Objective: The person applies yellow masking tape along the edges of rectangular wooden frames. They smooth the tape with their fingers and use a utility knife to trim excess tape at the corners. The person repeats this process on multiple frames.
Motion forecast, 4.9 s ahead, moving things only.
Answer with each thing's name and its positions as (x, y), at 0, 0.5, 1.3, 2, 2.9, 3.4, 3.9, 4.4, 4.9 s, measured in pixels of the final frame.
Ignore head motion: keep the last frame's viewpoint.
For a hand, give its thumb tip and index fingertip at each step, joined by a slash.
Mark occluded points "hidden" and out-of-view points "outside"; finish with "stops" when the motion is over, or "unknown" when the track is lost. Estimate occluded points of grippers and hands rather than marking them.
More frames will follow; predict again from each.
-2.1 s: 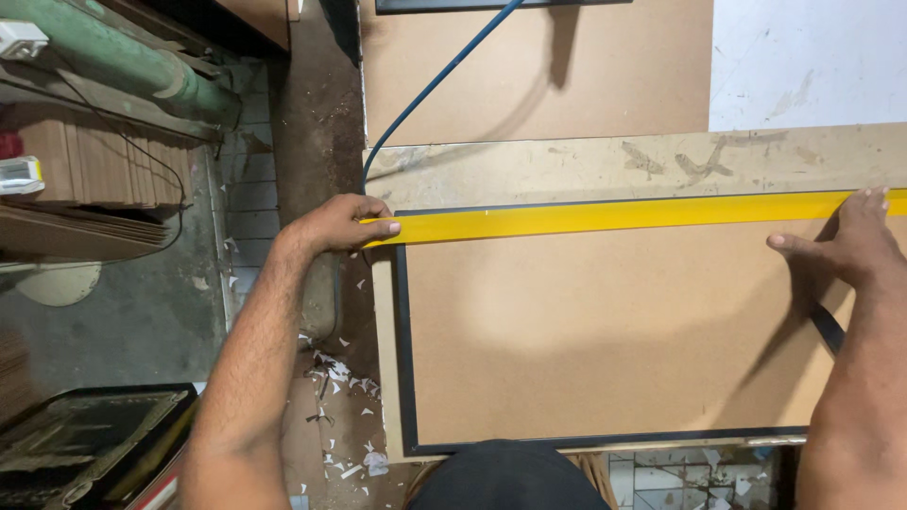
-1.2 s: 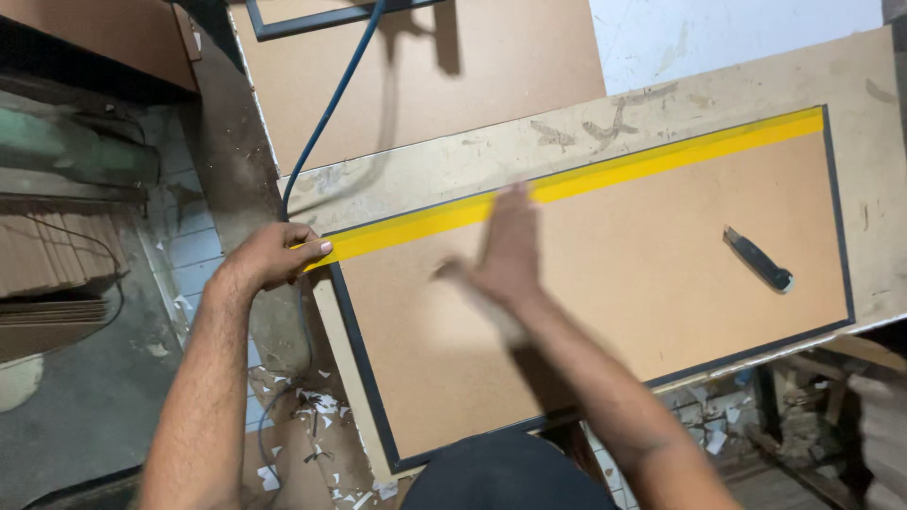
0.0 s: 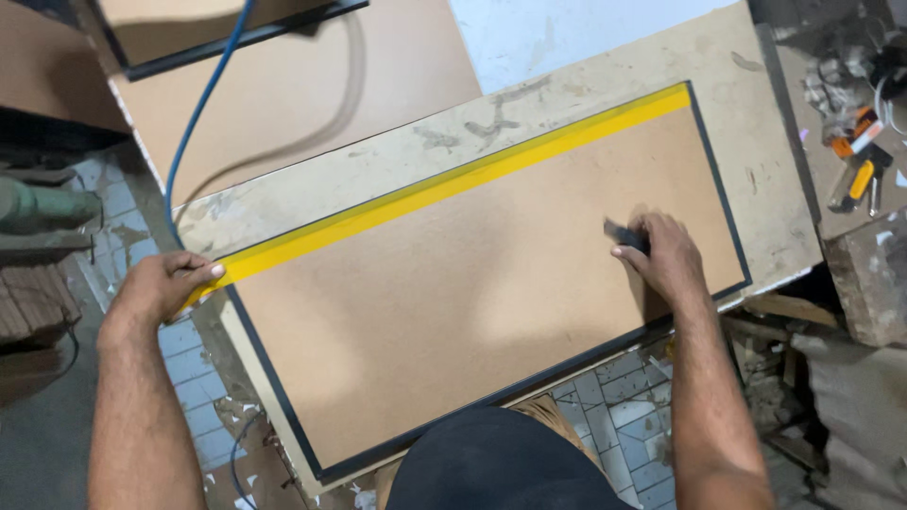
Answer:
yellow tape roll: (196, 286) (201, 273) (215, 265) (223, 305) (312, 488) (342, 495) (339, 490) (346, 487) (339, 478)
black utility knife: (631, 239) (291, 291) (268, 297) (263, 240) (387, 322) stops
left hand: (220, 270)/(211, 269) (219, 267)/(209, 262) (224, 259)/(220, 258) (216, 306)/(215, 311) (309, 481)/(307, 476) (345, 485)/(328, 469) (334, 477)/(341, 470) (331, 472)/(347, 466) (326, 468)/(344, 461)
right hand: (610, 251)/(635, 224) (261, 298)/(285, 299) (226, 291)/(259, 297) (216, 269)/(266, 249) (325, 478)/(309, 452) (276, 340)/(283, 336) (227, 263)/(234, 255) (218, 268)/(225, 260) (225, 255)/(233, 241)

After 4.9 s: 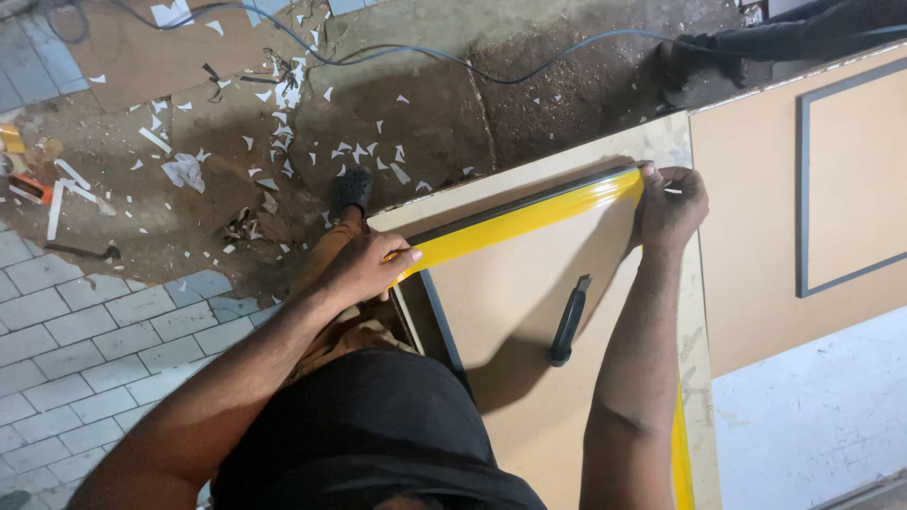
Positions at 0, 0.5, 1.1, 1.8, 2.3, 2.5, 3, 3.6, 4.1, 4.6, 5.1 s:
yellow tape roll: (398, 262) (399, 259) (400, 258) (399, 263) (392, 265) (394, 263) (393, 231) (457, 376) (481, 448) (482, 416) (483, 409)
black utility knife: (570, 322) (570, 322) (570, 322) (443, 268) (449, 296) (457, 263) (461, 258) (591, 302) stops
left hand: (418, 254)/(411, 263) (418, 249)/(405, 261) (420, 248)/(408, 256) (417, 243)/(404, 259) (418, 241)/(401, 252) (420, 243)/(405, 253) (401, 238)/(401, 229) (461, 396)/(468, 383) (479, 476)/(492, 442) (481, 433)/(476, 406) (480, 425)/(480, 398)
right hand: (647, 168)/(660, 178) (645, 170)/(675, 174) (458, 254)/(545, 236) (432, 269)/(446, 270) (430, 295)/(451, 301) (424, 245)/(454, 261) (421, 258)/(458, 262) (470, 404)/(470, 405) outside outside outside

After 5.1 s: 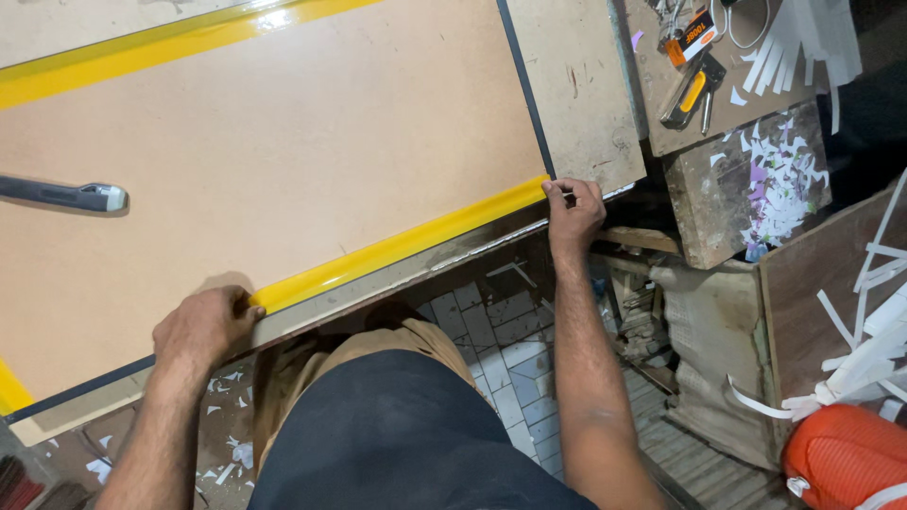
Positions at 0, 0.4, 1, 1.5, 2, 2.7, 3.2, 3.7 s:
yellow tape roll: (249, 303) (252, 301) (256, 300) (213, 336) outside outside outside outside
left hand: (261, 311)/(245, 303) (262, 313)/(249, 303) (261, 312)/(246, 305) (221, 353)/(229, 303) outside outside/(9, 402) outside/(16, 397) outside/(14, 396)
right hand: (546, 185)/(556, 184) (530, 188)/(551, 173) (482, 243)/(526, 187) (396, 279)/(422, 225) (411, 281)/(437, 226) (412, 276)/(441, 223) (397, 281)/(415, 229) outside

